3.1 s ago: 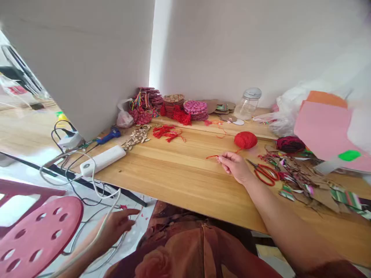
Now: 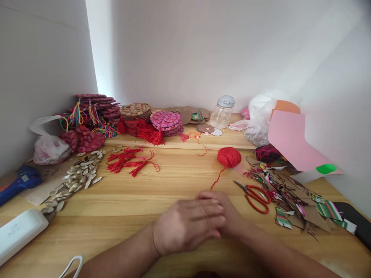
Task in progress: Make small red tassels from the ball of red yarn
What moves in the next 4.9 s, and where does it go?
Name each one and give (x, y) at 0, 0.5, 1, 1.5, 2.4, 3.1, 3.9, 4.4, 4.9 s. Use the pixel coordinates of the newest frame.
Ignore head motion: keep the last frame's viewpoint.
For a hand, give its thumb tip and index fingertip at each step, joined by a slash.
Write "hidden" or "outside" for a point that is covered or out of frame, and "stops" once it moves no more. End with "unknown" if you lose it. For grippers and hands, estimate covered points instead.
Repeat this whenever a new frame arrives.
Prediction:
left hand: (214, 233)/(224, 221) (189, 181)/(194, 184) (191, 185)/(195, 191) (197, 200)/(195, 204) (194, 201)/(196, 203) (198, 201)/(195, 204) (194, 188)/(196, 199) (196, 196)/(193, 197) (194, 190)/(195, 195)

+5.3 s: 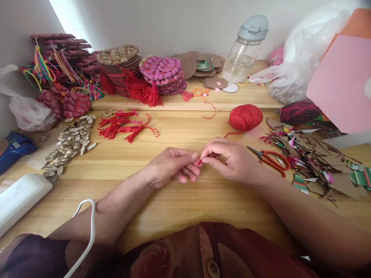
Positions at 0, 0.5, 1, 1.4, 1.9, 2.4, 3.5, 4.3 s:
red yarn length wound into a tassel: (200, 162) (201, 161) (200, 158) (201, 150) (188, 142) (181, 150) (197, 139) (189, 153)
left hand: (200, 155)/(201, 166) (203, 163)/(201, 167) (202, 163)/(200, 165) (195, 148)/(196, 152) (152, 115)/(154, 119) (152, 113)/(155, 114) (187, 143)/(188, 147) (173, 128)/(177, 129)
right hand: (205, 159)/(203, 161) (205, 159)/(203, 161) (206, 157)/(202, 159) (207, 154)/(199, 156) (204, 156)/(199, 160) (198, 172)/(198, 180) (212, 153)/(209, 122) (195, 168)/(205, 176)

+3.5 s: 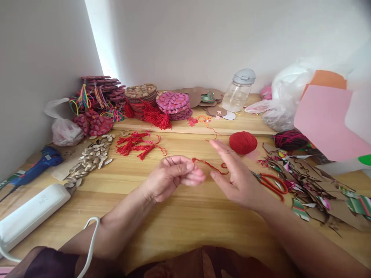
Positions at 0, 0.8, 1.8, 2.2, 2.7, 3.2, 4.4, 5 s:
red yarn length wound into a tassel: (200, 161) (193, 173) (191, 177) (204, 180) (203, 185) (191, 165) (205, 178) (188, 162)
left hand: (192, 164)/(193, 167) (181, 151)/(184, 152) (188, 156)/(189, 158) (203, 181)/(203, 182) (204, 186)/(203, 187) (186, 156)/(189, 157) (205, 181)/(205, 182) (182, 153)/(185, 155)
right hand: (213, 173)/(210, 147) (198, 186)/(207, 194) (204, 196)/(207, 203) (212, 179)/(208, 184) (210, 174)/(209, 181) (201, 184)/(207, 194) (210, 177)/(209, 181) (203, 180)/(206, 186)

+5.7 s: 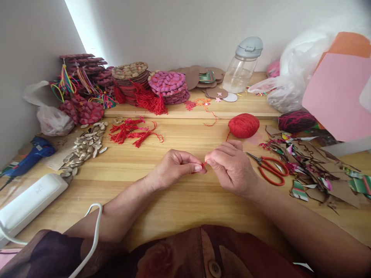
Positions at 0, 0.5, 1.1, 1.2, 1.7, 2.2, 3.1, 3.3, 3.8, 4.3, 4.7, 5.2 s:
red-handled scissors: (270, 168) (270, 168) (270, 168) (270, 168) (270, 168) (270, 168) hidden hidden (266, 168) (258, 180) (227, 196) (225, 194)
red yarn length wound into a tassel: (203, 166) (190, 153) (202, 163) (203, 166) (189, 151) (202, 168) (197, 174) (193, 167) (193, 167) (195, 168) (197, 170) (199, 172)
left hand: (203, 167)/(203, 169) (187, 145)/(190, 148) (202, 163)/(202, 166) (203, 168)/(204, 171) (184, 141)/(187, 144) (202, 165)/(202, 169) (203, 170)/(200, 171) (200, 164)/(197, 164) (199, 162)/(195, 161) (202, 166)/(199, 163) (204, 171)/(201, 166) (205, 175)/(203, 169)
right hand: (209, 161)/(208, 167) (203, 163)/(205, 169) (209, 162)/(208, 169) (210, 160)/(209, 167) (200, 168)/(205, 175) (206, 164)/(207, 171) (225, 138)/(222, 139) (243, 150)/(238, 143) (269, 172)/(274, 168) (251, 184)/(252, 180) (217, 209)/(230, 204) (212, 201)/(226, 200)

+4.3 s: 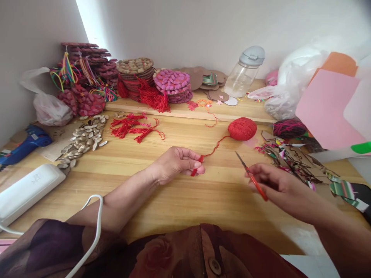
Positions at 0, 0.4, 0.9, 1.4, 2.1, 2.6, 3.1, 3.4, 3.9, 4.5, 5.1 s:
red-handled scissors: (254, 180) (228, 193) (226, 191) (226, 189) (255, 175) (258, 177) stops
red yarn length wound into a tassel: (197, 166) (198, 168) (200, 170) (200, 171) (194, 159) (193, 173) (205, 154) (211, 150) (208, 148) (202, 138) (183, 134)
left hand: (204, 164)/(200, 162) (205, 169)/(202, 164) (206, 172)/(203, 167) (206, 174)/(204, 170) (197, 152)/(199, 143) (204, 161)/(208, 151) (197, 144)/(205, 146) (206, 158)/(208, 168) (196, 143)/(202, 136) (199, 148)/(197, 152) (186, 135)/(186, 138)
right hand: (247, 183)/(248, 180) (217, 204)/(228, 201) (212, 197)/(224, 197) (211, 191)/(225, 193) (255, 179)/(256, 178) (196, 172)/(194, 171) (199, 160)/(200, 168) (205, 152)/(204, 160) (202, 152)/(203, 158) (200, 137)/(196, 140) (211, 117)/(210, 118)

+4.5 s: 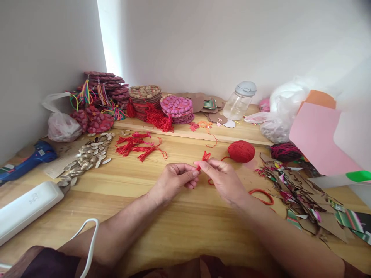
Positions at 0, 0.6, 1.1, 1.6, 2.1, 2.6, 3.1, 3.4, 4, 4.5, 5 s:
red yarn length wound into a tassel: (203, 161) (186, 156) (217, 187) (214, 183) (212, 180) (212, 178) (204, 185) (209, 185) (202, 202) stops
short red yarn piece: (213, 142) (210, 142) (207, 174) (209, 173) (199, 175) (204, 198) (205, 191) hidden hidden hidden (208, 186)
left hand: (201, 171)/(199, 175) (189, 158)/(188, 160) (212, 193)/(213, 190) (211, 190)/(205, 184) (208, 185)/(201, 185) (204, 186)/(206, 188) (203, 179)/(198, 182) (210, 187)/(200, 187) (212, 203)/(211, 204) stops
right hand: (202, 160)/(198, 163) (211, 138)/(211, 139) (202, 185)/(206, 185) (205, 181)/(208, 182) (207, 182)/(202, 177) (206, 177)/(204, 182) (206, 183)/(201, 176) (203, 188)/(199, 179) (207, 180)/(208, 187) (207, 180)/(209, 188) (206, 174)/(209, 182)

